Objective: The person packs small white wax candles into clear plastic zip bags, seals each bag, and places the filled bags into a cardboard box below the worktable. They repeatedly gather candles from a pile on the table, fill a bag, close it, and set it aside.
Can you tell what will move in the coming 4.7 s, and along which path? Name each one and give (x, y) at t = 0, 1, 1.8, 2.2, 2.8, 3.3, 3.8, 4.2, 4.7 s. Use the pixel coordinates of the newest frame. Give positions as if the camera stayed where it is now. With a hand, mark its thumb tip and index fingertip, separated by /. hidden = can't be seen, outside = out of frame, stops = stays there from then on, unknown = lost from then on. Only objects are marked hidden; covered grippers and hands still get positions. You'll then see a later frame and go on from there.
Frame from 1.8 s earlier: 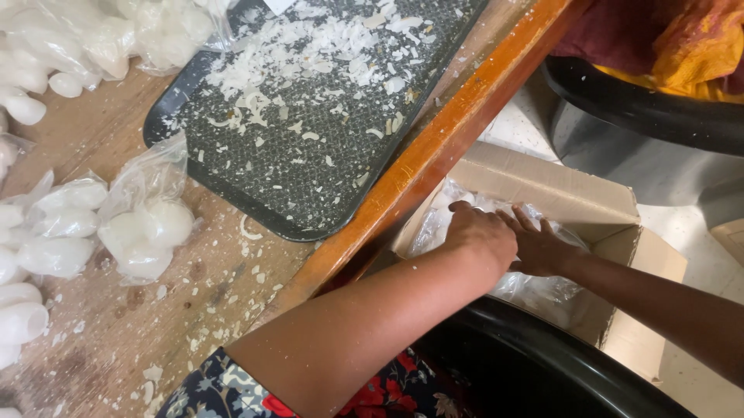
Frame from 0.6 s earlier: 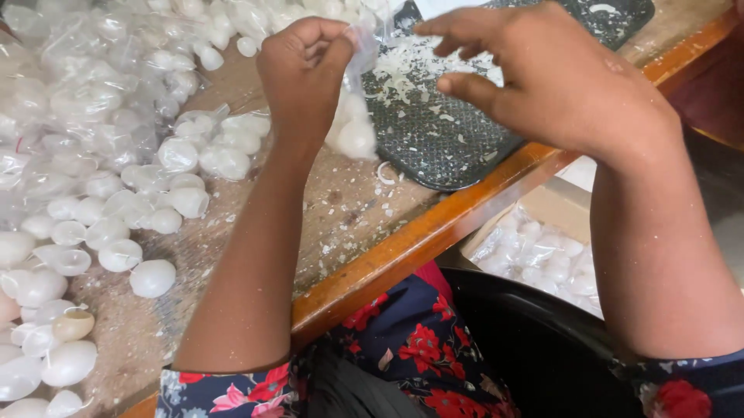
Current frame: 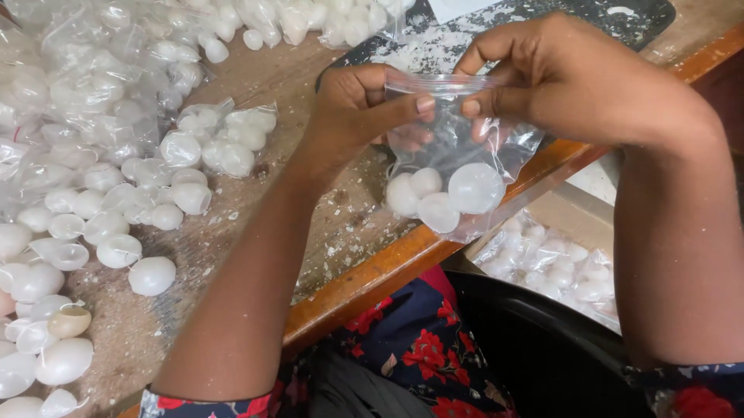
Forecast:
left hand: (423, 103)/(427, 94) (434, 100)/(429, 96) (459, 131)/(438, 89) (454, 127)/(442, 115) (437, 99)/(431, 87) (416, 85)/(396, 22) (426, 88)/(401, 37) (424, 89)/(400, 37) (416, 88)/(387, 34)
right hand: (469, 108)/(460, 106) (456, 96)/(457, 87) (467, 106)/(470, 96) (479, 81)/(469, 87) (458, 108)/(451, 89) (465, 87)/(457, 69) (445, 92)/(447, 81) (439, 92)/(445, 84) (447, 97)/(451, 89)

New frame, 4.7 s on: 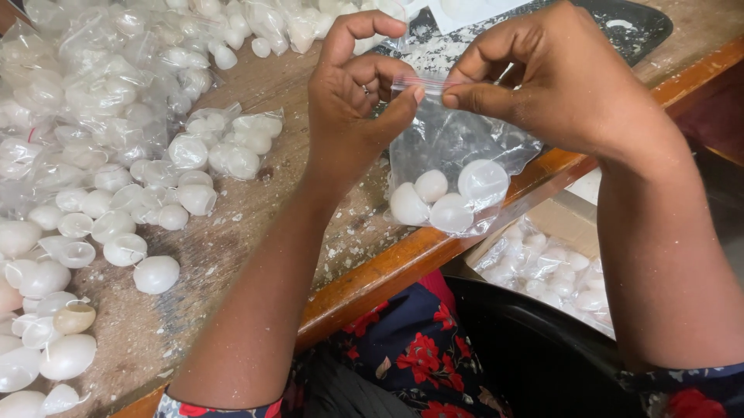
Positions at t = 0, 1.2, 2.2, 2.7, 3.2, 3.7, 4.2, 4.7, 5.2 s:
zip bag with a few large white candles: (453, 160) (447, 163) (440, 163) (433, 159) (441, 160) (438, 161) (437, 163) stops
left hand: (420, 90)/(392, 37) (428, 98)/(401, 31) (430, 103)/(404, 36) (419, 95)/(386, 45) (435, 99)/(429, 88) (435, 104)/(429, 85) (434, 94)/(427, 90) (438, 94)/(430, 90) (440, 96)/(433, 92)
right hand: (451, 99)/(455, 92) (454, 102)/(451, 92) (452, 101)/(451, 90) (457, 95)/(462, 85) (452, 96)/(458, 83) (453, 87)/(457, 81) (449, 87)/(451, 78) (453, 84)/(465, 80) (452, 98)/(455, 82)

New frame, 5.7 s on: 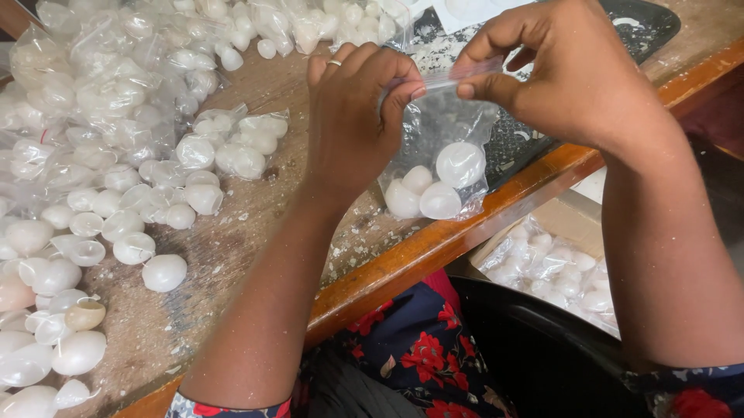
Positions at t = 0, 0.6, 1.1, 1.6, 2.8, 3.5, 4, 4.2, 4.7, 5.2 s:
zip bag with a few large white candles: (439, 153) (443, 155) (441, 156) (442, 155) (444, 160) (443, 157) (442, 161) (443, 159) (442, 161) (445, 124)
left hand: (424, 80)/(407, 82) (432, 83)/(418, 80) (435, 87)/(416, 90) (422, 84)/(407, 83) (438, 98)/(422, 81) (420, 90)/(412, 82) (428, 93)/(418, 90) (434, 100)/(423, 86) (423, 90)/(411, 92) (438, 123)/(429, 69)
right hand: (462, 89)/(464, 72) (451, 84)/(456, 73) (443, 100)/(445, 81) (448, 95)/(453, 80) (452, 98)/(450, 83) (449, 90)/(452, 79) (435, 93)/(442, 74) (439, 91)/(444, 76) (436, 90)/(444, 80) (453, 58)/(459, 50)

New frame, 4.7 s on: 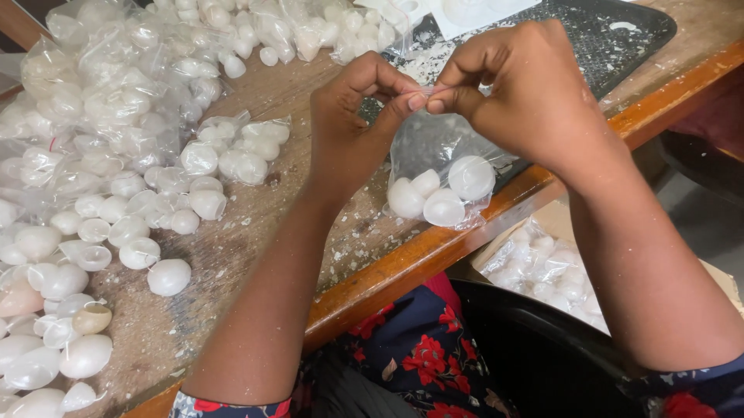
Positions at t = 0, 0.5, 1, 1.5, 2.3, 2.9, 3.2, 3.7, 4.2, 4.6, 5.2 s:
zip bag with a few large white candles: (442, 165) (442, 129) (428, 103) (442, 110) (432, 118) (599, 202) (620, 270) (620, 316) (618, 314) (638, 278) hidden
zip bag with many white candles: (224, 154) (224, 154) (224, 154) (224, 154) (224, 154) (224, 154) (224, 154) (224, 154) (224, 154) (224, 154) (210, 145)
left hand: (422, 95)/(410, 97) (437, 128)/(427, 74) (407, 92)/(416, 81) (402, 94)/(416, 63) (408, 105)/(423, 91) (454, 157)/(475, 152) (451, 174)/(472, 170) (442, 186)/(460, 184) (434, 179)/(453, 178) (349, 146)/(375, 118) (287, 141)/(266, 117)
right hand: (434, 95)/(443, 85) (451, 64)/(456, 55) (454, 80)/(441, 60) (470, 71)/(462, 59) (457, 157)/(422, 81) (623, 214)/(575, 170) (644, 274)/(603, 246) (626, 294)/(614, 292) (607, 317)/(599, 297) (470, 206)/(472, 204) (394, 138)/(386, 133)

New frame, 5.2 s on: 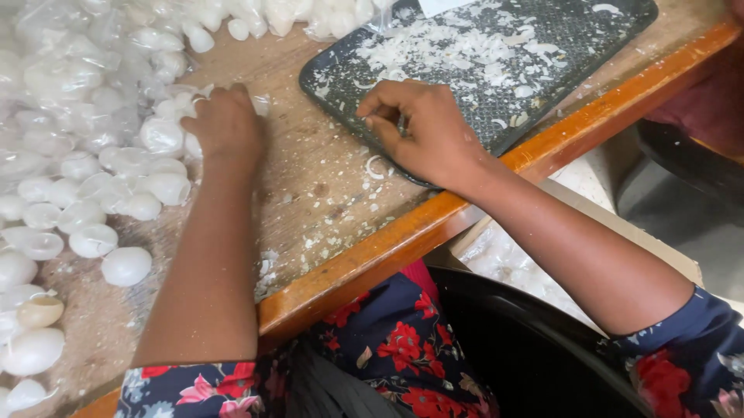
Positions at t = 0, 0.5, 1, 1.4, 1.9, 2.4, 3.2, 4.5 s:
zip bag with many white candles: (174, 125) (362, 162) (370, 150) (372, 134) (379, 139) (381, 145) (369, 136) (373, 155)
left hand: (261, 123)/(238, 96) (351, 57)/(338, 77) (331, 107)/(332, 109) (342, 55)/(342, 64) (380, 85)/(378, 73) (393, 103)/(390, 83) (361, 78)/(362, 66) (358, 122)/(367, 110)
right hand: (372, 123)/(363, 117) (393, 108)/(385, 90) (407, 101)/(411, 42) (404, 84)/(401, 74) (403, 91)/(402, 80) (402, 93)/(404, 91) (412, 72)/(420, 73) (397, 129)/(388, 114)

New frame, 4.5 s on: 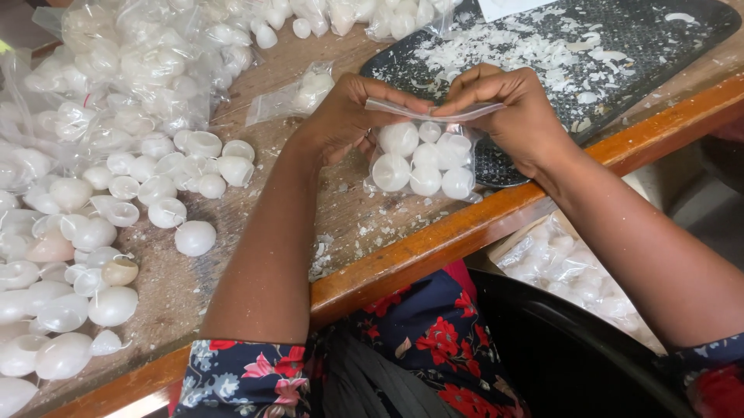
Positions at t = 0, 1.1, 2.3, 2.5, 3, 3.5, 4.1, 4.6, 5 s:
zip bag with many white candles: (424, 149) (449, 113) (619, 258) (579, 235) (562, 248) (550, 244) hidden hidden hidden
zip bag with small white candles: (296, 95) (296, 95) (296, 95) (296, 95) (296, 95) (296, 95) (296, 95) (296, 98) (390, 138)
left hand: (411, 115)/(422, 104) (425, 87)/(427, 74) (541, 268)/(547, 245) (530, 256)/(541, 245) (526, 267)/(528, 256) (541, 271)/(548, 259) (493, 206)/(517, 152) (247, 111)/(242, 101) (363, 56)/(364, 51)
right hand: (449, 125)/(443, 109) (515, 87)/(482, 82) (627, 246)/(616, 230) (587, 232)/(581, 216) (568, 238)/(569, 229) (543, 259)/(551, 221) (623, 227)/(627, 224) (400, 142)/(397, 128) (402, 124)/(393, 58)

